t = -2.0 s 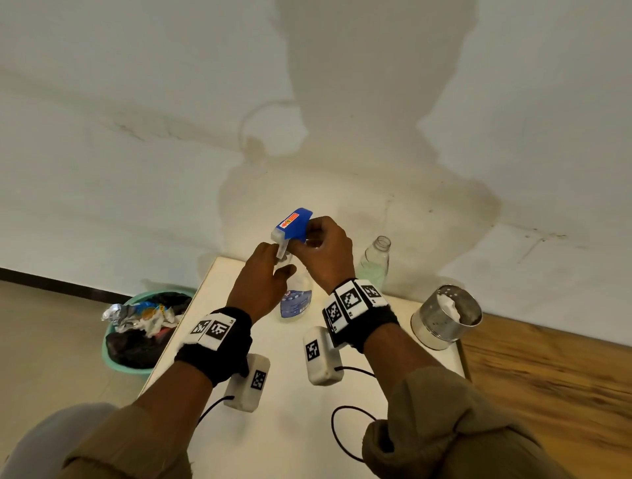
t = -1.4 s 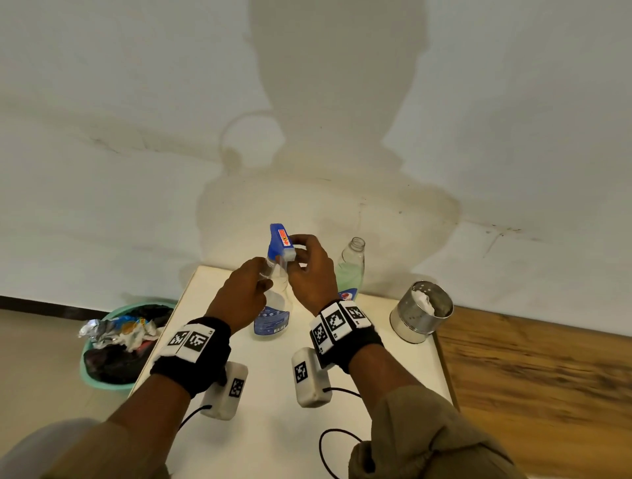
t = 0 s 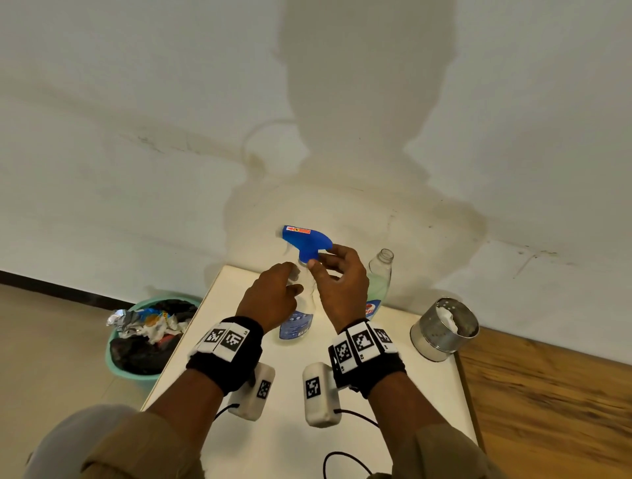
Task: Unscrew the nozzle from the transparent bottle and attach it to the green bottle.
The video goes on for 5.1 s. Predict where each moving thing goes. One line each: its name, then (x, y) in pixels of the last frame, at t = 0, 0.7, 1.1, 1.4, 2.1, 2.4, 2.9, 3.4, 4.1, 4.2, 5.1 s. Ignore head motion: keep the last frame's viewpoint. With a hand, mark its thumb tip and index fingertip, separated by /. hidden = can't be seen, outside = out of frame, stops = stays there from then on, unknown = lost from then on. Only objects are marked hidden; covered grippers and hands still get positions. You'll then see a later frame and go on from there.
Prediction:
blue spray nozzle: (306, 241) (314, 219) (364, 131) (377, 117) (495, 77) (548, 113) (504, 146) (465, 198) (392, 302) (395, 303) (391, 306)
bottle of green cleaner: (377, 284) (377, 284) (377, 284) (377, 284) (377, 284) (377, 284) (379, 292) (396, 304) (382, 373) (380, 371) (367, 372)
left hand: (293, 289)/(298, 274) (295, 288)/(300, 274) (300, 286)/(297, 268) (306, 293)/(300, 268) (336, 274)/(327, 230) (396, 270)/(388, 230) (392, 275)/(372, 259) (402, 290)/(389, 281) (391, 331)/(381, 316) (389, 335)/(380, 320) (380, 338)/(370, 319)
right hand: (313, 260)/(329, 247) (312, 234)/(323, 218) (357, 161)/(363, 149) (367, 150)/(375, 136) (474, 125)/(476, 116) (522, 144)/(522, 138) (486, 174)/(486, 165) (454, 227)/(460, 207) (391, 321)/(393, 296) (389, 324)/(392, 300) (371, 322)/(385, 308)

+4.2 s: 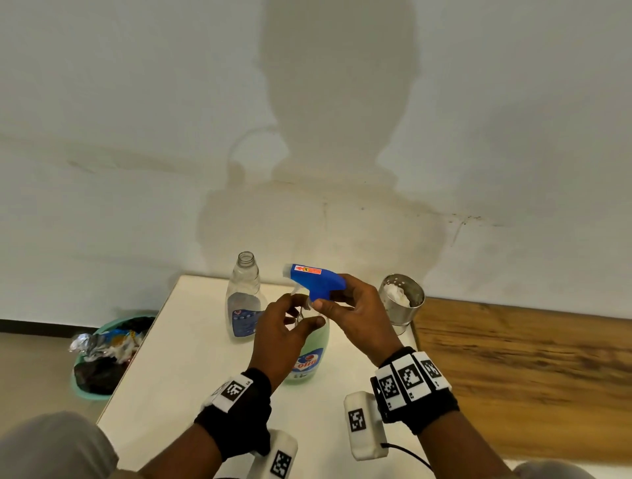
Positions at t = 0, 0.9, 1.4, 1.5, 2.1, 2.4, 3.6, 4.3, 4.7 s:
blue spray nozzle: (317, 281) (314, 283) (314, 284) (316, 286) (314, 285) (310, 281) (300, 279) (310, 284) (308, 289)
bottle of green cleaner: (312, 346) (304, 349) (301, 352) (300, 353) (303, 352) (303, 345) stops
left hand: (319, 312)/(309, 299) (312, 316)/(305, 300) (309, 313)/(301, 299) (309, 314)/(301, 299) (310, 313)/(299, 291) (311, 311)/(298, 288) (313, 311)/(298, 294) stops
right hand: (314, 301)/(318, 279) (297, 301)/(313, 287) (302, 303)/(315, 295) (300, 304)/(315, 296) (311, 304)/(320, 298) (315, 287)/(340, 262) (303, 273)/(317, 277) (301, 275)/(305, 263) (314, 283)/(301, 266)

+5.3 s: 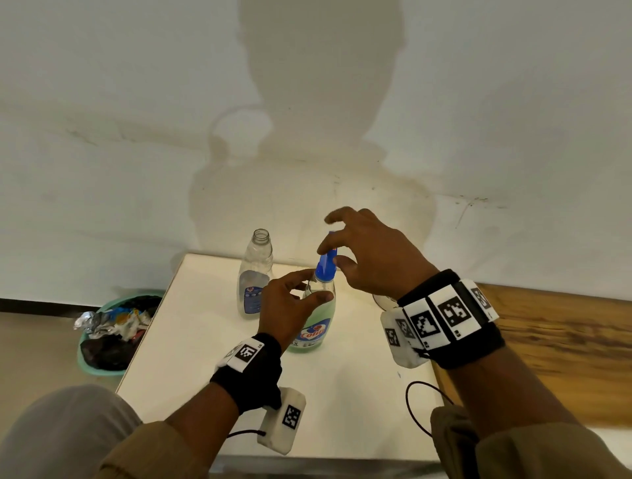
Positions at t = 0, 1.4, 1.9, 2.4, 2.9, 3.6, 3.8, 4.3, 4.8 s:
blue spray nozzle: (327, 264) (328, 259) (332, 264) (319, 261) (321, 260) (326, 260) (327, 261) (327, 259) (360, 273)
bottle of green cleaner: (315, 318) (315, 318) (317, 319) (314, 319) (312, 320) (316, 324) (318, 326) (317, 325) (330, 341)
left hand: (328, 287)/(315, 269) (329, 288)/(315, 269) (331, 286)/(317, 266) (328, 284)/(303, 262) (329, 291)/(316, 275) (322, 295)/(321, 285) (324, 295)/(322, 283) (326, 302)/(322, 286) (353, 325)/(345, 304)
right hand: (331, 258)/(318, 247) (335, 256)/(323, 241) (340, 257)/(323, 243) (322, 272)/(332, 253) (319, 278)/(326, 260) (317, 279)/(323, 268) (320, 279)/(325, 264) (321, 272)/(314, 263) (331, 279)/(338, 266)

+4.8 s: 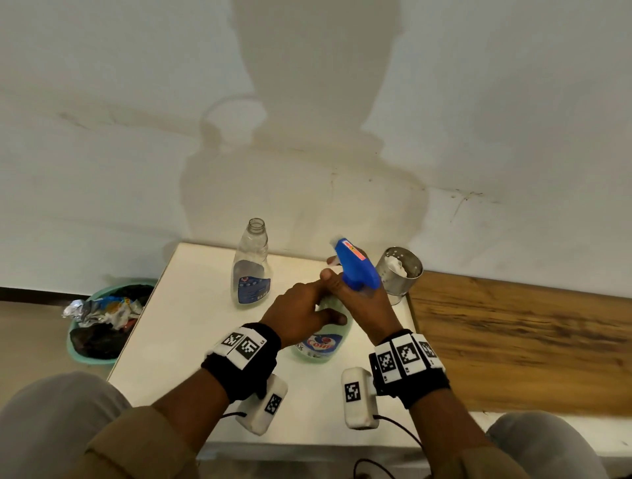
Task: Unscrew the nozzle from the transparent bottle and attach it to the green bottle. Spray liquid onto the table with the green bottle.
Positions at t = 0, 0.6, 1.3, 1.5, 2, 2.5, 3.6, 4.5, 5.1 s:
blue spray nozzle: (355, 264) (376, 296) (364, 319) (366, 322) (374, 323) (373, 323) (373, 329) (377, 333) (380, 319)
bottle of green cleaner: (325, 331) (353, 397) (411, 438) (416, 444) (417, 447) (415, 448) (414, 453) (411, 451) (391, 423)
left hand: (348, 315)/(340, 295) (315, 336)/(319, 315) (293, 320)/(289, 304) (292, 322)/(287, 306) (292, 324)/(285, 309) (289, 326)/(279, 310) (283, 322)/(273, 307) (284, 323)/(269, 309) (317, 355)/(320, 306)
right hand: (327, 269)/(334, 257) (349, 290)/(346, 312) (344, 324)/(355, 341) (347, 329)/(360, 346) (351, 330)/(362, 344) (347, 334)/(364, 340) (347, 340)/(362, 346) (351, 345)/(367, 348) (349, 327)/(359, 335)

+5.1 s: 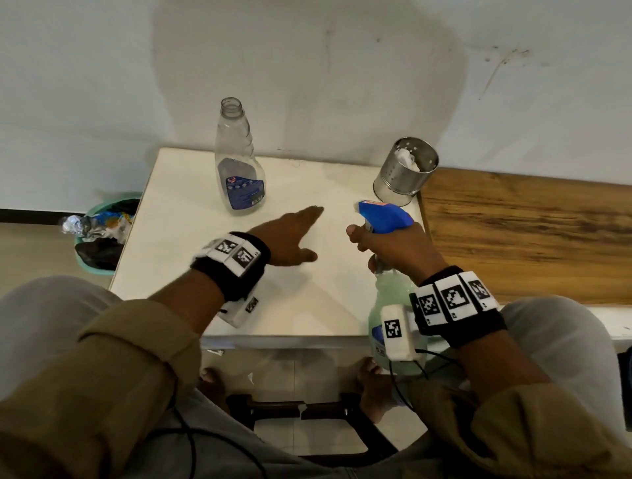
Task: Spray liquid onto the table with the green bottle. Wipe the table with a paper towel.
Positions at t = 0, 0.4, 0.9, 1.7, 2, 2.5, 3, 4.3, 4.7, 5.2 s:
blue spray nozzle: (384, 216) (403, 119) (366, 76) (372, 68) stops
bottle of green cleaner: (392, 316) (365, 205) (344, 154) (348, 150) stops
white paper towel: (407, 159) (407, 159) (407, 159) (407, 159) (405, 155) (428, 137) (414, 152) (322, 214) (322, 231) (327, 242)
left hand: (317, 256)/(318, 207) (314, 270)/(302, 242) (314, 269)/(301, 250) (317, 265)/(310, 241) (315, 263)/(309, 240) (315, 262)/(309, 239) (350, 220)/(344, 179) (322, 175)/(328, 185) (326, 197)/(313, 195) (326, 198)/(312, 192)
right hand: (349, 226)/(361, 234) (361, 119)/(368, 128) (334, 85)/(345, 80) (424, 141)/(425, 134) (399, 151)/(402, 147) (459, 112)/(451, 104) (446, 119)/(436, 102) (345, 196)/(352, 176) (327, 228)/(322, 217) (338, 231)/(332, 223)

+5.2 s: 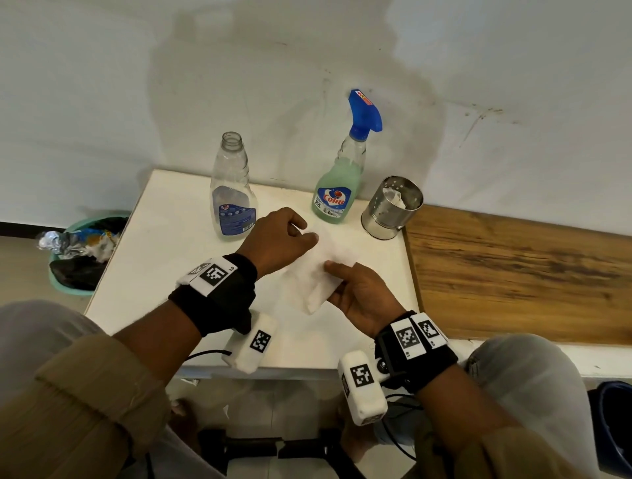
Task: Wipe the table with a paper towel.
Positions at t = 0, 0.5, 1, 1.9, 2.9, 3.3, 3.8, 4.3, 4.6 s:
white paper towel: (316, 274) (318, 258) (295, 266) (255, 279) hidden hidden (284, 272) hidden hidden
left hand: (317, 230)/(304, 224) (269, 277)/(262, 256) (236, 304)/(231, 265) (213, 296)/(225, 265) (228, 293)/(229, 266) (223, 274)/(227, 261) (220, 272)/(223, 258) (224, 271)/(226, 258) (218, 268)/(223, 254)
right hand: (327, 263)/(321, 254) (304, 258)/(325, 235) (289, 261)/(314, 235) (239, 303)/(248, 265) (269, 235)/(297, 215) (240, 272)/(257, 240) (269, 295)/(272, 259) (320, 251)/(352, 243) (249, 273)/(268, 255)

